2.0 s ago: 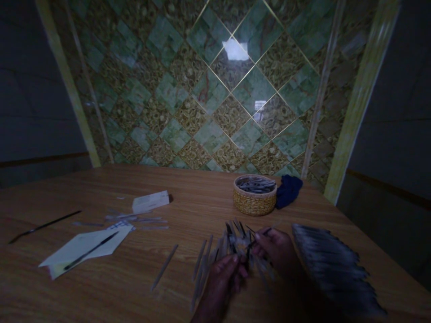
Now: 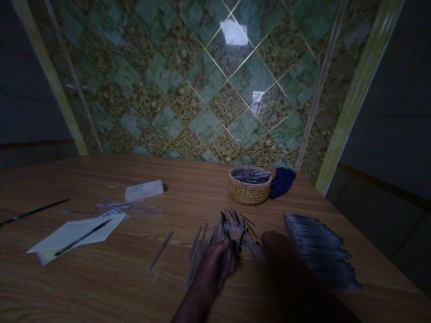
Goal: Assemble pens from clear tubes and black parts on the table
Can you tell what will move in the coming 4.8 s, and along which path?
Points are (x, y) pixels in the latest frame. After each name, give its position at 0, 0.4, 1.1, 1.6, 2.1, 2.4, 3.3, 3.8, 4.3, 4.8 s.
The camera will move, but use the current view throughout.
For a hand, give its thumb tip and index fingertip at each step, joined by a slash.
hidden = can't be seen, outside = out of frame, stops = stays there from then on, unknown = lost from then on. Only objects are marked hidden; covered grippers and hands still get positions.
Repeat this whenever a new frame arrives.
clear pen tube: (223, 265) (224, 268) (232, 268) (232, 270) (231, 270) (232, 269) (245, 271) (245, 271) (246, 269) (247, 266)
left hand: (229, 238)/(228, 262) (230, 238)/(234, 261) (239, 246)/(244, 258) (241, 248)/(245, 263) (240, 247)/(243, 263) (241, 250)/(244, 266) (251, 263)/(248, 285) (253, 268)/(243, 283) (253, 263)/(244, 282) (254, 264)/(247, 280)
right hand: (266, 245)/(265, 246) (260, 242)/(258, 246) (244, 236)/(242, 238) (243, 239)/(241, 241) (243, 243)/(240, 244) (243, 245)/(242, 247) (256, 265)/(255, 272) (251, 259)/(262, 273) (252, 255)/(262, 270) (252, 252)/(261, 269)

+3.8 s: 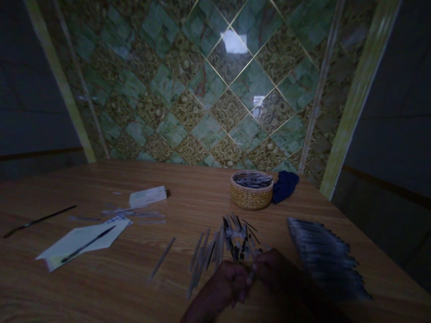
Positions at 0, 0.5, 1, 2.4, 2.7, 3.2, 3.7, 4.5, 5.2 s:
clear pen tube: (248, 280) (249, 278) (250, 275) (253, 274) (254, 273) (251, 273) (256, 272) (229, 256) (235, 253)
left hand: (256, 277)/(246, 293) (255, 272)/(247, 292) (257, 273)/(250, 289) (255, 282)/(251, 293) (254, 286)/(249, 289) (252, 280)/(252, 283) (257, 292)/(246, 292) (245, 258)/(234, 261) (245, 255)/(238, 257)
right hand: (254, 268)/(266, 283) (255, 263)/(265, 279) (255, 260)/(264, 278) (259, 256)/(267, 270) (260, 254)/(268, 269) (260, 251)/(267, 265) (260, 247)/(268, 261) (281, 261)/(279, 262) (265, 262)/(262, 264)

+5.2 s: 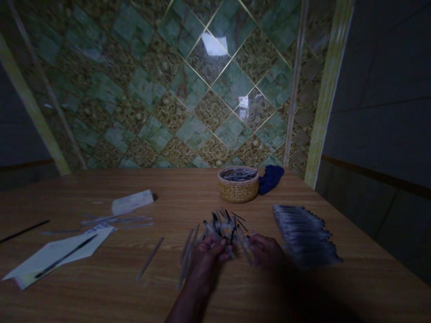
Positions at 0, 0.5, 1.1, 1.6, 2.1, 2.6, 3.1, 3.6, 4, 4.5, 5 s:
clear pen tube: (220, 240) (223, 237) (221, 240) (226, 242) (229, 247) (230, 247) (232, 245) (238, 248) (240, 251) (239, 255) (239, 255)
left hand: (229, 241)/(223, 245) (232, 239)/(227, 239) (229, 240)/(226, 242) (235, 245)/(232, 249) (238, 247)/(232, 253) (238, 249)/(231, 255) (242, 253)/(235, 258) (244, 260)/(239, 265) (247, 261)/(243, 265) (247, 267)/(238, 270) (246, 266)/(237, 270)
right hand: (250, 246)/(248, 249) (258, 236)/(258, 242) (246, 272)/(237, 251) (243, 274)/(235, 249) (243, 274)/(236, 248) (244, 275)/(236, 247) (243, 275)/(236, 245) (242, 279)/(236, 248) (242, 250)/(240, 239) (242, 239)/(239, 245) (242, 240)/(238, 246)

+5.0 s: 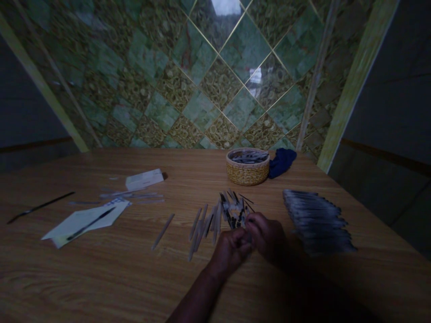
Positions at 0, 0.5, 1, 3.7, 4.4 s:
clear pen tube: (246, 236) (244, 234) (255, 227) (292, 193) hidden
left hand: (252, 247)/(243, 249) (251, 243)/(243, 245) (256, 250)/(250, 244) unknown
right hand: (249, 223)/(244, 227) (248, 220)/(244, 225) (267, 199)/(265, 203) (276, 195)/(277, 199) (251, 233)/(251, 234)

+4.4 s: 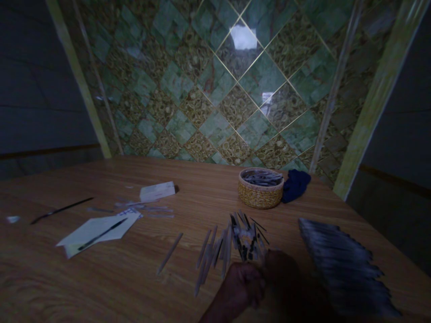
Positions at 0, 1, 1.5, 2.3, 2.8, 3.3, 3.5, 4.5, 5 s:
clear pen tube: hidden (262, 266) (250, 259) (248, 276) (249, 278) (247, 276) (247, 275) (236, 272) (236, 278)
left hand: (268, 282)/(262, 290) (252, 281)/(266, 262) (257, 261)/(259, 264) (258, 261)/(257, 252) (258, 262)/(257, 245) (253, 259)/(253, 244) (250, 257)/(250, 242) (245, 251)/(244, 254) (247, 255)/(245, 258)
right hand: (267, 266)/(267, 266) (263, 267)/(265, 275) (278, 246)/(276, 251) (262, 240)/(262, 243) (263, 242)/(260, 240) (260, 249)/(256, 250) (259, 252)/(257, 253) (255, 279)/(251, 282) (274, 242)/(272, 246)

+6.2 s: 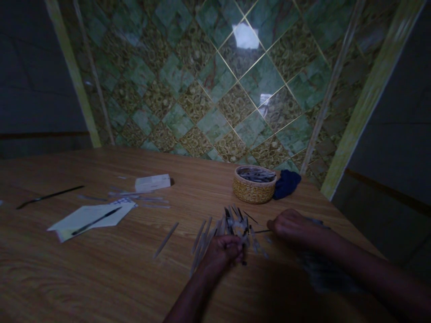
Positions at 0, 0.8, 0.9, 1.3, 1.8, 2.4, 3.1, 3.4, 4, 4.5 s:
clear pen tube: (232, 251) (234, 251) (234, 251) (227, 247) (228, 241) (232, 239) (238, 241) (240, 241) (240, 243) (241, 245)
thin black ink refill: (261, 231) (247, 233) hidden hidden hidden hidden hidden hidden hidden hidden
small black pen plug: (244, 264) (244, 264) (244, 264) (244, 264) (244, 251) (243, 236) (248, 233) hidden hidden hidden
left hand: (243, 245)/(245, 248) (244, 248)/(244, 247) (242, 244)/(242, 243) (236, 235)/(233, 232) (237, 235)/(237, 223) (237, 235)/(238, 227) (242, 240)/(240, 244) (243, 241)/(242, 247) (245, 244)/(242, 250) (245, 245)/(242, 253)
right hand: (279, 229)/(276, 234) (256, 239)/(256, 243) (254, 239)/(252, 241) (248, 264)/(244, 262) unknown

